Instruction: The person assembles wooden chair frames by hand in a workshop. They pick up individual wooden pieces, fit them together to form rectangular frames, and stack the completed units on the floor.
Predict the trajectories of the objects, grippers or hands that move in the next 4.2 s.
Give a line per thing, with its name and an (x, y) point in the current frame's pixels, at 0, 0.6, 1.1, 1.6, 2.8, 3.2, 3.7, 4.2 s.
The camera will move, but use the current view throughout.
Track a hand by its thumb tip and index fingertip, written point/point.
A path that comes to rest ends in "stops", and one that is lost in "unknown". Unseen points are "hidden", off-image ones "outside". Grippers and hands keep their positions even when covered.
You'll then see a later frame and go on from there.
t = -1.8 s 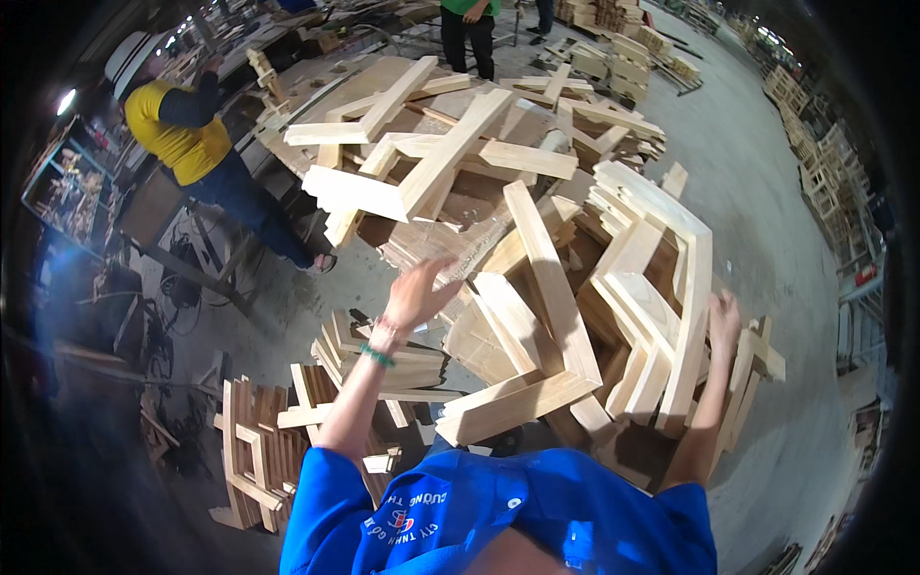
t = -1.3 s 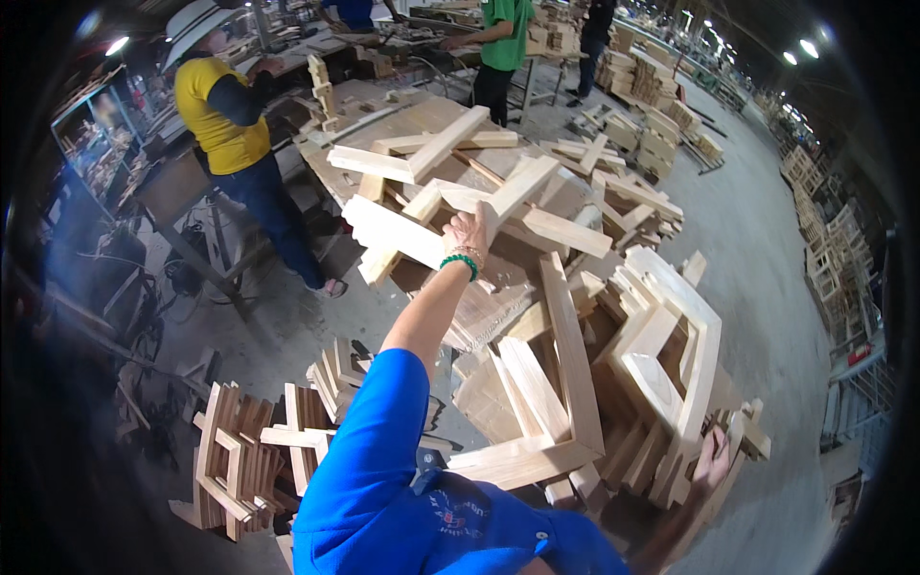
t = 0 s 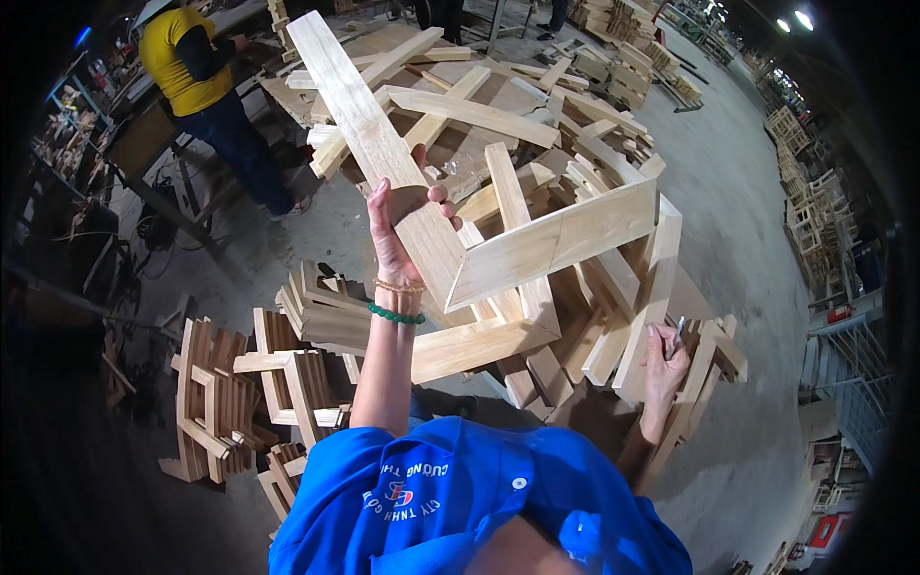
L-shaped wooden frame piece: (414, 218) (462, 238) (545, 316) (632, 260) (602, 237) (605, 244) stops
small metal utility knife: (676, 338) (651, 334) (630, 320) hidden (607, 265) hidden hidden hidden
left hand: (378, 182)/(421, 151) (407, 200)/(442, 168) (483, 309)/(494, 273) (500, 291)/(510, 269) (430, 338)/(440, 325) (426, 340)/(436, 327) stops
right hand: (655, 329)/(652, 328) (609, 329)/(604, 316) (594, 326)/(590, 328) (644, 314)/(632, 314) (632, 236)/(616, 228) stops

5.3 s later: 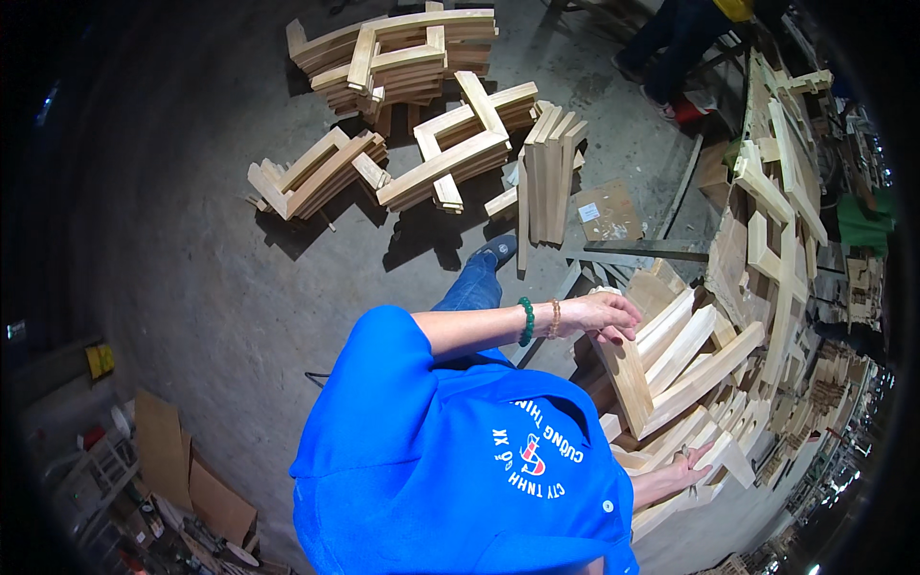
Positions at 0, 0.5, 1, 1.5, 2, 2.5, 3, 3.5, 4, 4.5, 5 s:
L-shaped wooden frame piece: (722, 451) (722, 451) (722, 451) (722, 451) (722, 451) (722, 451) (722, 451) (722, 451) (722, 451) (722, 451) (752, 419)
small metal utility knife: hidden hidden hidden (645, 473) (628, 482) (628, 481) (620, 481) (615, 477) (663, 554) hidden hidden
left hand: (634, 322)/(638, 322) (624, 334)/(628, 333) (609, 318)/(581, 333) (557, 353)/(565, 353) (540, 362)/(548, 362) (536, 359)/(544, 358) (530, 357)/(537, 357) (527, 358)/(534, 358) (511, 328)/(517, 326) (504, 334)/(509, 325) (512, 336)/(516, 324)
right hand: (705, 464)/(709, 448) (702, 468)/(707, 452) (696, 481)/(706, 469) (644, 482)/(654, 472) (623, 489)/(631, 481) (622, 487)/(628, 482) (616, 491)/(619, 488) (625, 491)/(625, 491) (663, 517)/(669, 511) (694, 470)/(711, 466) (723, 465)/(744, 446)

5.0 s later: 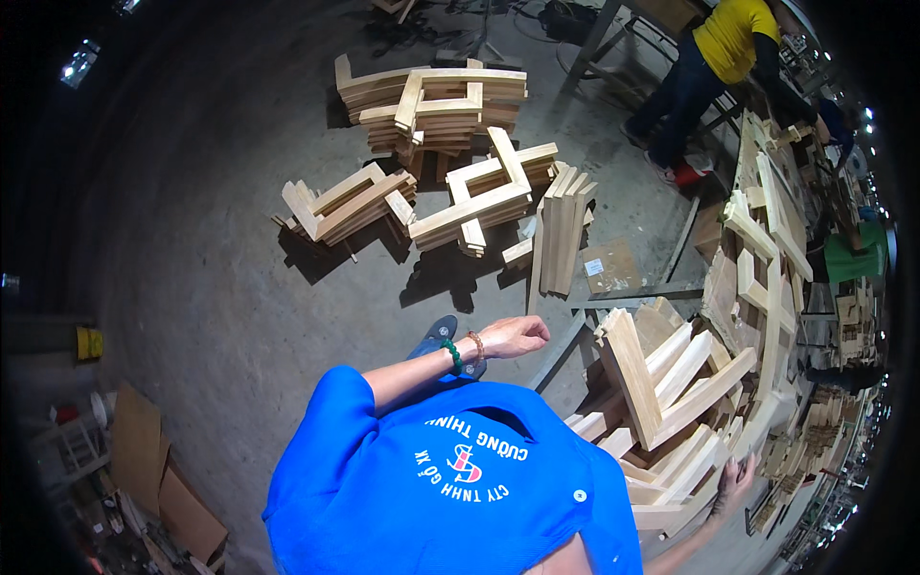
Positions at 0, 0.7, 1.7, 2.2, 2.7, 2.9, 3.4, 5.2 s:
L-shaped wooden frame piece: (755, 427) (494, 261) (495, 167) (495, 170) (501, 164) (490, 167) stops
L-shaped wooden frame piece: (720, 511) (720, 511) (720, 511) (720, 511) (720, 511) (720, 511) (720, 511) (509, 177)
small metal utility knife: hidden (529, 299) (467, 195) (466, 216) (470, 218) (462, 233) hidden (510, 197)
left hand: (544, 344)/(546, 337) (451, 299)/(452, 295) (392, 304)/(393, 305) (394, 307)/(395, 308) (400, 285)/(400, 288) (408, 284)/(409, 285) (465, 299)/(466, 298) (431, 238)/(437, 214)
right hand: (733, 466)/(749, 452) (527, 317)/(535, 291) (467, 202)/(486, 194) (468, 228)/(489, 211) (471, 225)/(485, 216) (467, 241)/(470, 247) (649, 400)/(650, 397) (493, 191)/(512, 209)

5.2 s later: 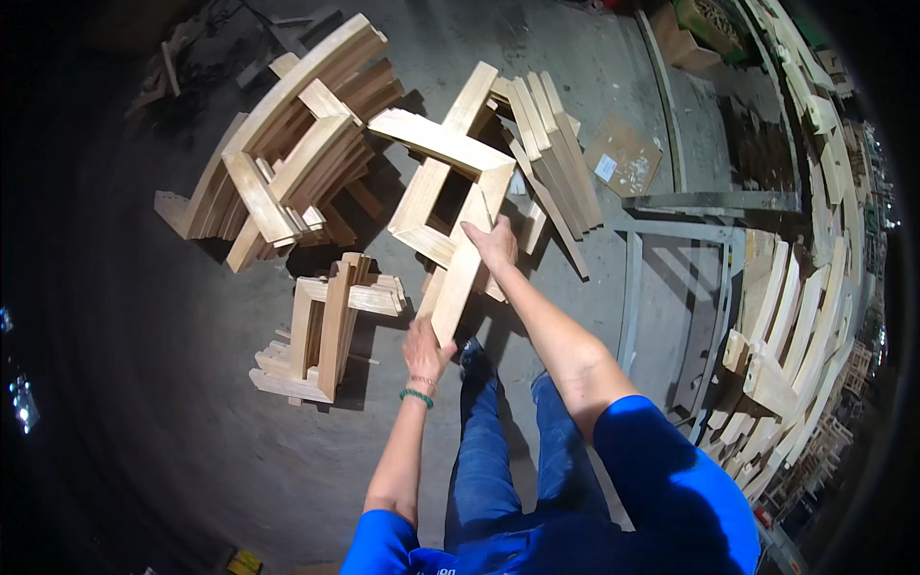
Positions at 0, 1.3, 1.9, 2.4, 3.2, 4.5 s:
L-shaped wooden frame piece: hidden hidden (824, 390) (868, 356) (434, 185) (436, 181)
small metal utility knife: (489, 213) (622, 391) hidden hidden (442, 245) (721, 460)
left hand: (450, 345)/(429, 313) (467, 348)/(434, 313) (544, 400)/(528, 382) (527, 419)/(518, 408) (462, 423)/(456, 414) (547, 429)/(545, 414)
right hand: (465, 228)/(501, 221) (623, 421)/(620, 410) (812, 388)/(822, 376) (779, 431)/(800, 389) (457, 264)/(466, 231) (722, 463)/(721, 449)

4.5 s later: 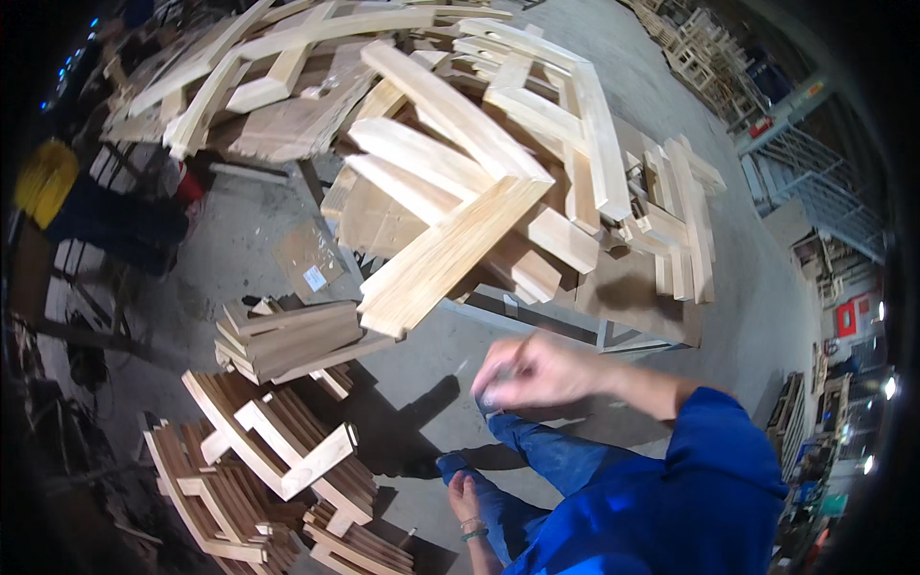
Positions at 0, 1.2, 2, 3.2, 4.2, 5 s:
L-shaped wooden frame piece: (597, 122) (270, 322) (280, 431) stops
L-shaped wooden frame piece: hidden hidden hidden (574, 83) (326, 552) (303, 537)
small metal utility knife: (496, 381) hidden (332, 442) hidden (362, 497) (322, 468)
left hand: (466, 468)/(456, 461) (454, 473)/(449, 468) (356, 490)/(319, 491) (468, 457)/(454, 453) (334, 543)/(300, 528) (316, 543)/(300, 533)
right hand: (496, 386)/(485, 373) (336, 394)/(312, 340) (342, 455)/(344, 442) (555, 90)/(554, 85) (351, 482)/(338, 484) (321, 439)/(290, 453)

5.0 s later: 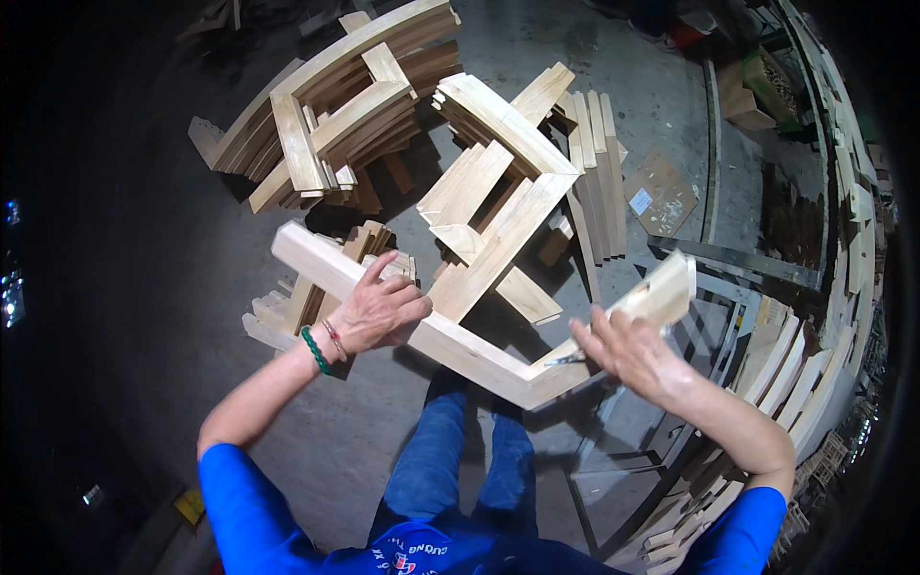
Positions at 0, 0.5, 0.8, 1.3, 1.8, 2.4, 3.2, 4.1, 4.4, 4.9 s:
L-shaped wooden frame piece: (453, 345) (470, 192) (476, 170) (472, 165) (465, 161) (493, 154) (476, 170) stops
L-shaped wooden frame piece: hidden hidden hidden hidden hidden hidden (764, 474) (655, 256) (537, 206) (526, 205)
small metal utility knife: (572, 358) (519, 274) (507, 258) (579, 270) (570, 293) (575, 334) hidden hidden (528, 236) (550, 283)
left hand: (404, 324)/(423, 308) (470, 174)/(467, 157) (491, 169)/(475, 139) (484, 184)/(475, 140) (481, 188)/(472, 156) (488, 240)/(470, 191) (527, 436)/(531, 416) (569, 435)/(554, 367) (463, 338)/(459, 284) (472, 316)/(446, 253)
right hand: (608, 354)/(584, 312) (524, 325)/(538, 281) (501, 294)/(526, 253) (571, 291)/(577, 284) (569, 291)/(539, 297) (558, 345)/(544, 348) (777, 463)/(771, 469) (604, 307)/(645, 286) (502, 245)/(546, 235) (533, 308)/(549, 295)

